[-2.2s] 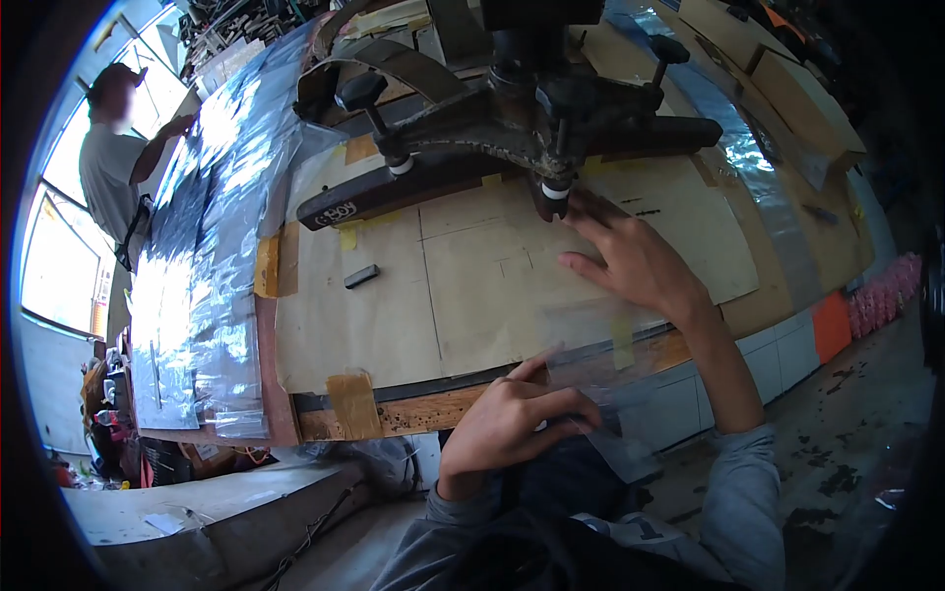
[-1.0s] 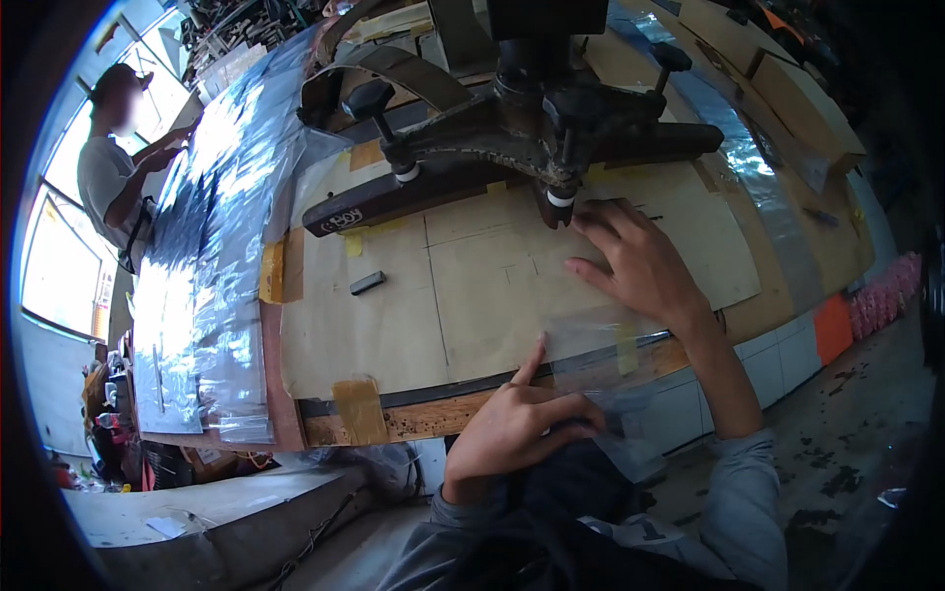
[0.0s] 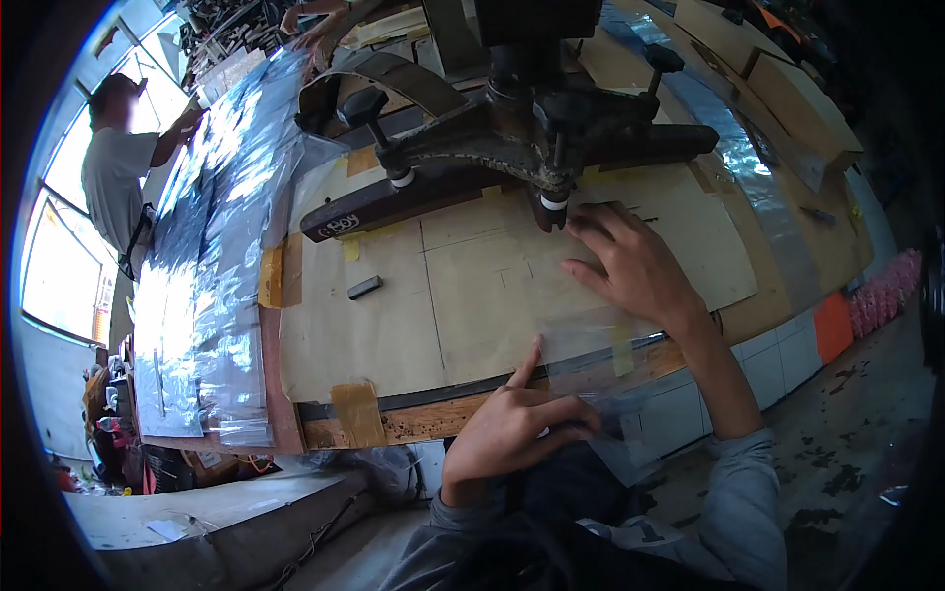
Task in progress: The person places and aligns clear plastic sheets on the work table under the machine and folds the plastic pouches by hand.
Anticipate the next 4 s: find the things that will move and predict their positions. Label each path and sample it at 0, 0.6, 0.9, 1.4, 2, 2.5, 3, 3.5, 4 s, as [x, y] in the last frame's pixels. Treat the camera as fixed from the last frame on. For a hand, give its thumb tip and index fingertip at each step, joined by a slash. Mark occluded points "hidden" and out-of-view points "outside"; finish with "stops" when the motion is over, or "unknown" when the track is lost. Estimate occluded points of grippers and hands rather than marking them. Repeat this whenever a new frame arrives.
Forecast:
clear plastic sheet: [602, 396] [602, 395] [601, 396] [600, 394] [595, 434] [595, 463] [566, 468] [564, 488] [571, 467]
small clear plastic pouch: [569, 254] [567, 254] [566, 253] [572, 251] [585, 246] [610, 253] [641, 323] hidden hidden
left hand: [586, 432]/[591, 421] [588, 434]/[591, 421] [585, 434]/[590, 422] [581, 433]/[588, 420] [554, 475]/[559, 467] [547, 515]/[559, 506] [518, 504]/[521, 499] [532, 486]/[530, 480] [546, 455]/[546, 449]

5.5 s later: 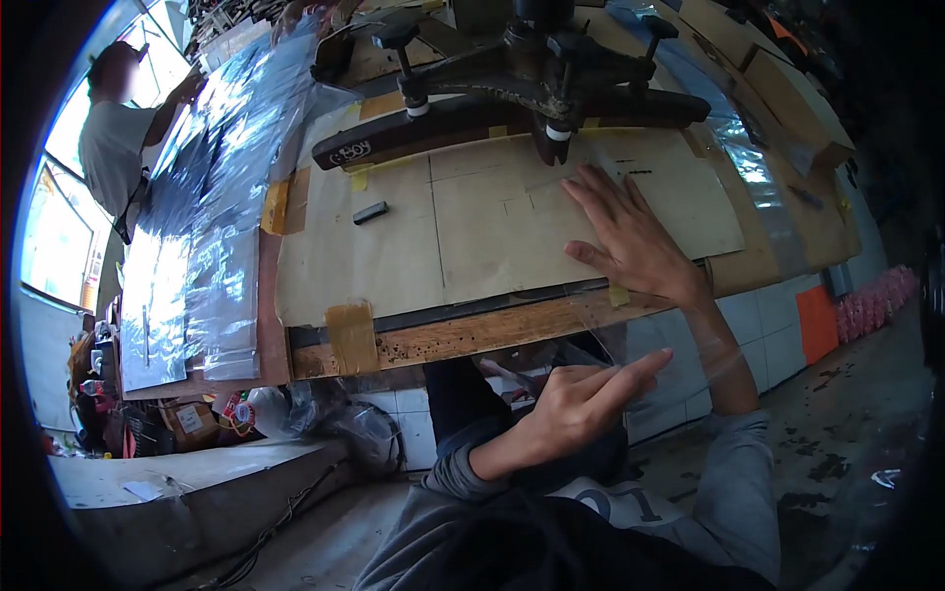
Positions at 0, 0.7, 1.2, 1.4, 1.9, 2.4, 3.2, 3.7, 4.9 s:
clear plastic sheet: [635, 318] [626, 305] [623, 291] [623, 294] [619, 289] [622, 282] [626, 283] [624, 285] [629, 294]
left hand: [634, 380]/[662, 347] [598, 350]/[643, 325] [619, 321]/[648, 302] [599, 322]/[651, 298] [604, 319]/[636, 298] [600, 312]/[627, 291] [608, 315]/[636, 295] [616, 316]/[641, 297] [613, 323]/[630, 306]
right hand: [564, 250]/[575, 181] [563, 220]/[577, 160] [556, 210]/[567, 153] stops

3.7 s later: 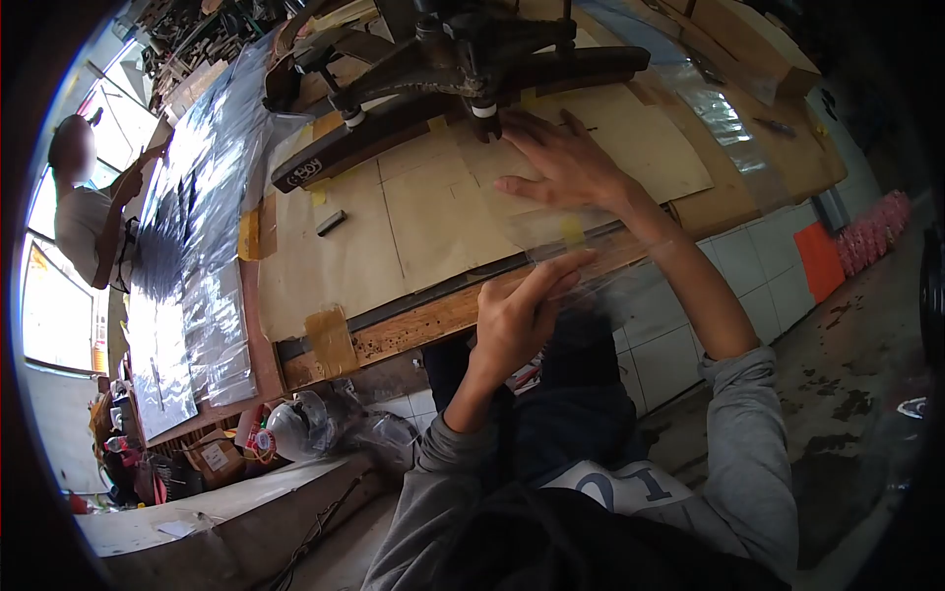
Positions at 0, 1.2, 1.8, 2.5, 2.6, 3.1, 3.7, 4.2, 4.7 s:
clear plastic sheet: [582, 244] [579, 250] [581, 249] [557, 224] [558, 222] [550, 228] stops
left hand: [572, 275]/[591, 250] [569, 283]/[582, 261] [569, 290]/[581, 262] [550, 300]/[576, 267] [548, 313]/[572, 277] [546, 313]/[565, 283] stops

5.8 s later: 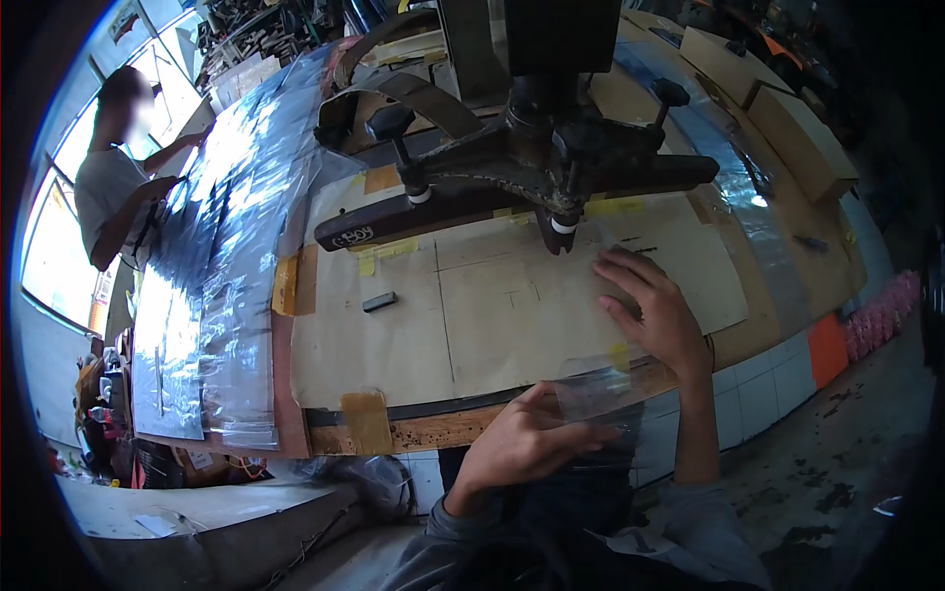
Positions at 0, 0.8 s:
clear plastic sheet: [600, 369] [599, 461]
left hand: [594, 451]/[615, 431] [583, 502]/[610, 488]
right hand: [606, 299]/[604, 266] [605, 274]/[612, 228]

